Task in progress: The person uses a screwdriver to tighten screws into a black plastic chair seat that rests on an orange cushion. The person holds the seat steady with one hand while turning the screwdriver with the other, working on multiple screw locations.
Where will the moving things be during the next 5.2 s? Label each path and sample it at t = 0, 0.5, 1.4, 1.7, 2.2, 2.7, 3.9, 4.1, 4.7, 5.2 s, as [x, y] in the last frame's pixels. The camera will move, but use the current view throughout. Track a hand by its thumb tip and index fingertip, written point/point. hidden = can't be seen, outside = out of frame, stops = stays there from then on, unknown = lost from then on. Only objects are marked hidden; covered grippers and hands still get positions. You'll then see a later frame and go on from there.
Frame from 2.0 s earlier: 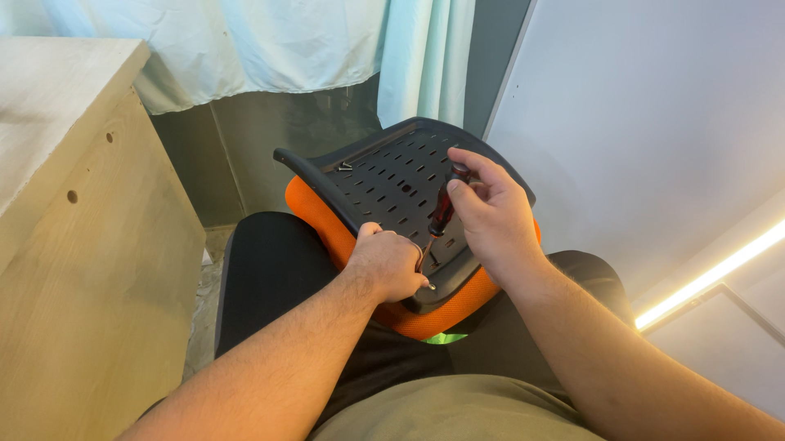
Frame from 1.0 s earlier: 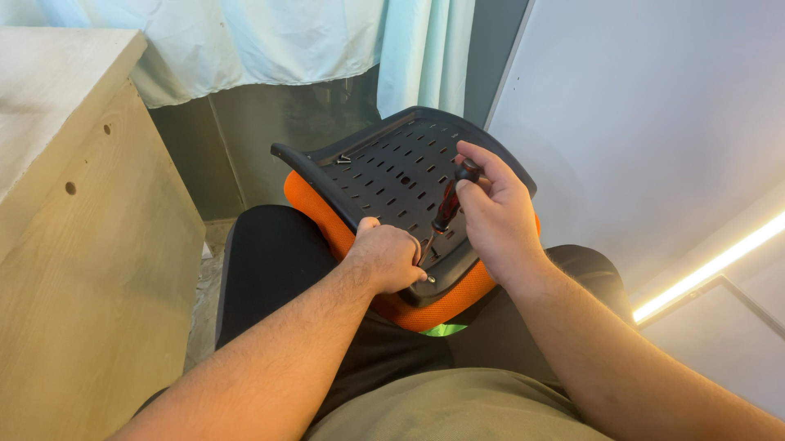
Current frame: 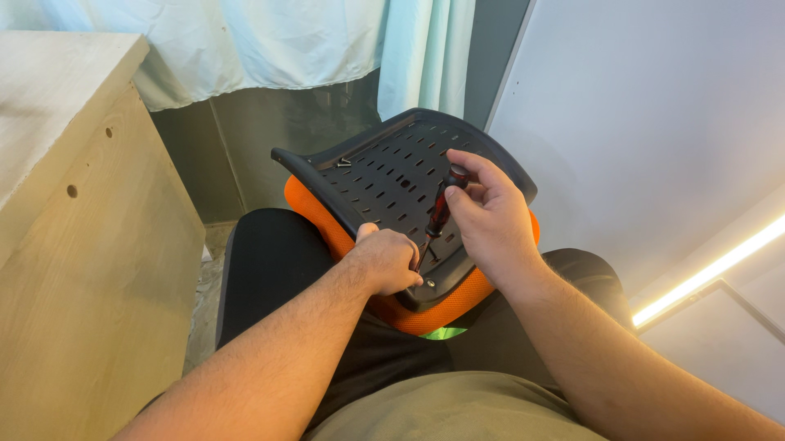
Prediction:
red and black screwdriver: [440, 214] [444, 214] [439, 213] [443, 213] [441, 216] [442, 214] [449, 210] [468, 210] [463, 232] [462, 237]
left hand: [421, 286]/[407, 281] [421, 284]/[408, 283] [429, 283]/[406, 279] [425, 285]/[417, 280] [428, 284]/[406, 278] [418, 283]/[413, 283] [420, 267]/[408, 260] [402, 251]/[409, 250] [390, 249]/[392, 256] [444, 256]/[446, 246]
right hand: [451, 189]/[448, 158] [455, 186]/[452, 154] [448, 194]/[457, 148] [448, 198]/[457, 156] [446, 199]/[454, 153] [447, 197]/[451, 159] [459, 197]/[469, 154] [481, 199]/[495, 165] [469, 226]/[478, 204] [471, 225]/[484, 201]

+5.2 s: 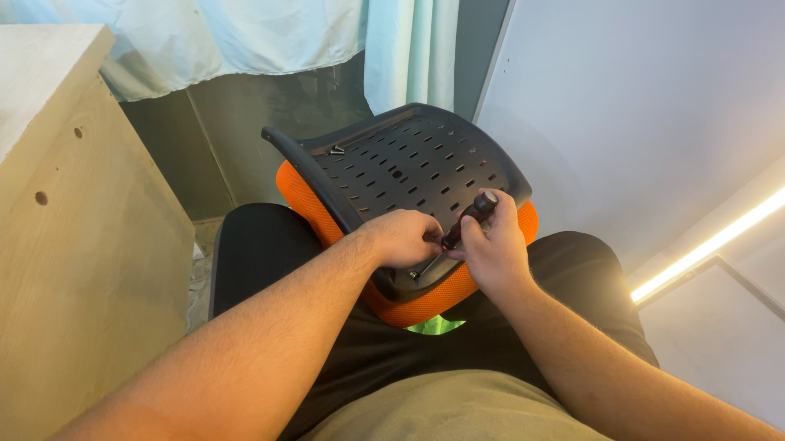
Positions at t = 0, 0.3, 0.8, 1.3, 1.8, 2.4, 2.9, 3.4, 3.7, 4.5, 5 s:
red and black screwdriver: [456, 232] [455, 232] [454, 231] [450, 233] [452, 234] [446, 233] [442, 232] [441, 227] stops
left hand: [438, 251]/[440, 241] [447, 247]/[437, 247] [446, 246]/[437, 243] [445, 247]/[441, 243] [446, 250]/[444, 247] [443, 249]/[442, 240] [446, 256]/[430, 244] [437, 247]/[430, 229] [441, 241]/[436, 228] [444, 240]/[447, 237] [440, 239]/[443, 228]
right hand: [465, 219]/[478, 194] [465, 223]/[478, 196] [461, 224]/[474, 196] [455, 225]/[462, 194] [448, 226]/[461, 206] [447, 230]/[452, 199] [449, 216]/[444, 190] [450, 202]/[439, 182] [454, 198]/[446, 182] [467, 198]/[449, 183] [467, 197]/[454, 180]

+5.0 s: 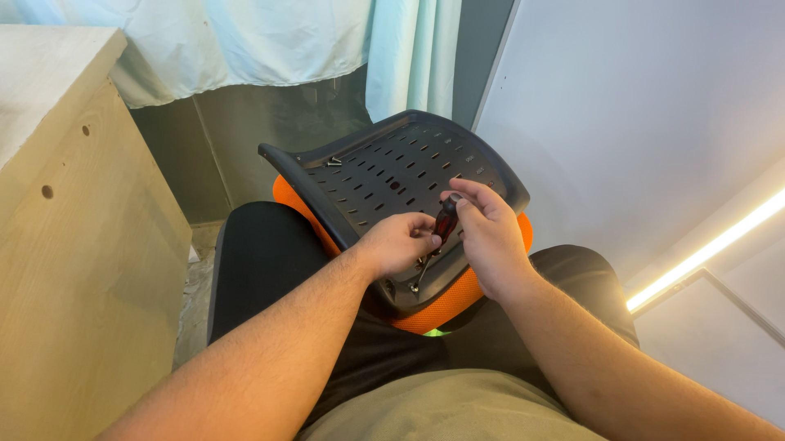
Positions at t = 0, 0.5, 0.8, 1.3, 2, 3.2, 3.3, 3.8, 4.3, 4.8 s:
right hand: [465, 202]/[452, 186] [452, 203]/[443, 188] [455, 200]/[446, 186] [455, 200]/[446, 185] [456, 199]/[445, 190] [449, 202]/[440, 192] [447, 204]/[445, 183] [460, 200]/[455, 180] stops

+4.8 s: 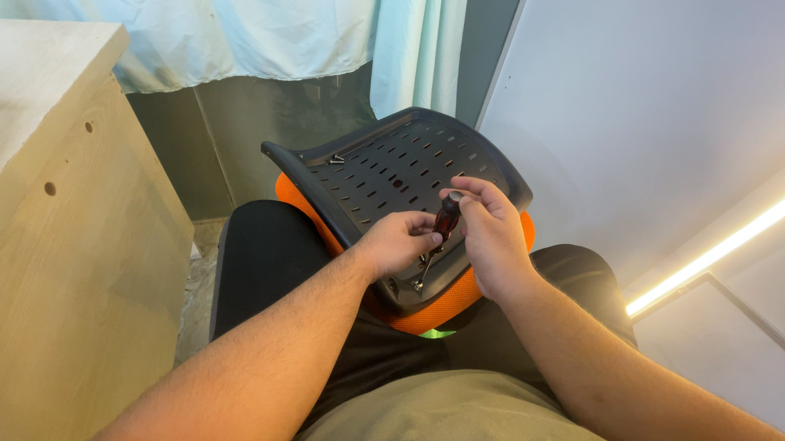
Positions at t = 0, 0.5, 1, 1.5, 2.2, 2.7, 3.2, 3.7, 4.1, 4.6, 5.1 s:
left hand: [442, 238]/[447, 228] [442, 239]/[446, 226] [439, 236]/[443, 228] [447, 233]/[445, 224] [440, 237]/[441, 225] [447, 236]/[447, 220] [449, 228]/[444, 213] [444, 243]/[439, 221] [436, 243]/[434, 227] [441, 248]/[435, 231] [443, 259]/[429, 237]
right hand: [466, 200]/[454, 185] [464, 199]/[452, 181] [458, 206]/[454, 177] [460, 205]/[460, 176] [459, 190]/[452, 174] [452, 192]/[442, 180] [458, 191]/[452, 176] [450, 195]/[446, 178] [449, 204]/[446, 177] [451, 200]/[441, 177] [450, 201]/[438, 180]

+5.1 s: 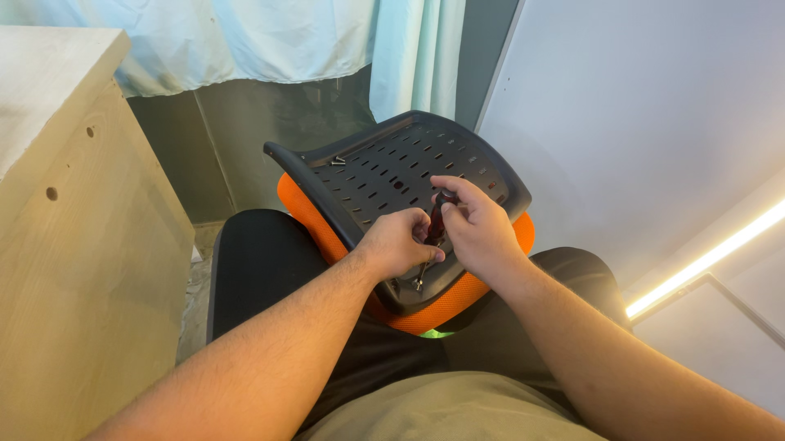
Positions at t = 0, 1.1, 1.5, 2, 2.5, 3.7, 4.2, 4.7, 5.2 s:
red and black screwdriver: [435, 227] [432, 228] [434, 225] [447, 217] [447, 228] [382, 188] [384, 192] [386, 196] [377, 187]
left hand: [440, 261]/[426, 239] [401, 277]/[400, 274] [414, 283]/[402, 272] [409, 264]/[403, 263] [437, 266]/[443, 228] [405, 195]/[399, 199] [404, 199]/[395, 201] [403, 203]/[392, 205] [398, 195]/[394, 197]
right hand: [446, 203]/[435, 182] [438, 214]/[439, 184] [447, 216]/[433, 183] [457, 211]/[463, 174] [453, 218]/[461, 188] [428, 283]/[416, 256] [428, 271]/[418, 251] [432, 262]/[430, 251] [405, 270]/[399, 268]

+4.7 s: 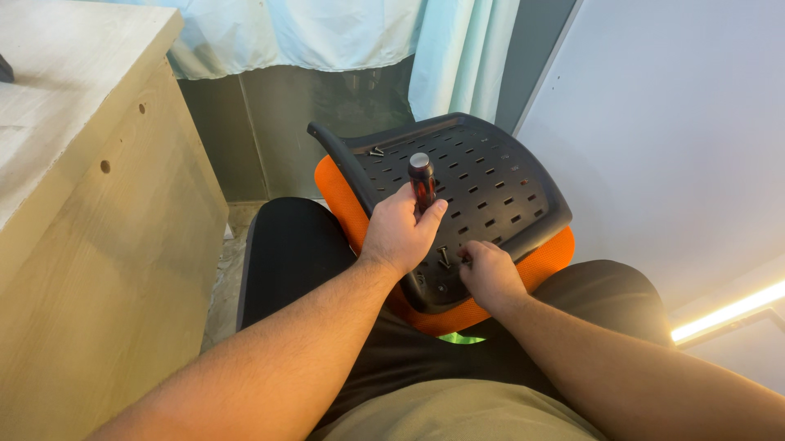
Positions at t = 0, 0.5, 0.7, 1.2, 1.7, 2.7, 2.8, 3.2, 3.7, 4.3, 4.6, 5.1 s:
red and black screwdriver: [426, 196] [417, 186] [419, 188] [425, 194] [419, 196] [426, 201] [427, 202] [427, 203] [430, 207] [445, 224] [481, 211] [489, 211]
left hand: [444, 204]/[430, 205] [439, 195]/[433, 197] [442, 198]/[436, 199] [443, 200]/[430, 201] [439, 202]/[428, 203] [442, 208]/[431, 206] [442, 209]/[432, 209] [443, 210]/[431, 211] [445, 214]/[434, 213] [453, 237]/[448, 230] [453, 275]/[433, 268] [444, 278]/[431, 272]
right hand: [464, 265]/[462, 253] [438, 271]/[431, 269] [438, 275]/[430, 267] [440, 279]/[437, 272] [430, 274]/[445, 277] [439, 258]/[453, 272] [444, 265]/[454, 272] [441, 269]/[445, 269] [438, 262]/[449, 273] [452, 224]/[446, 196] [493, 187]/[495, 176] [505, 185]/[509, 155]

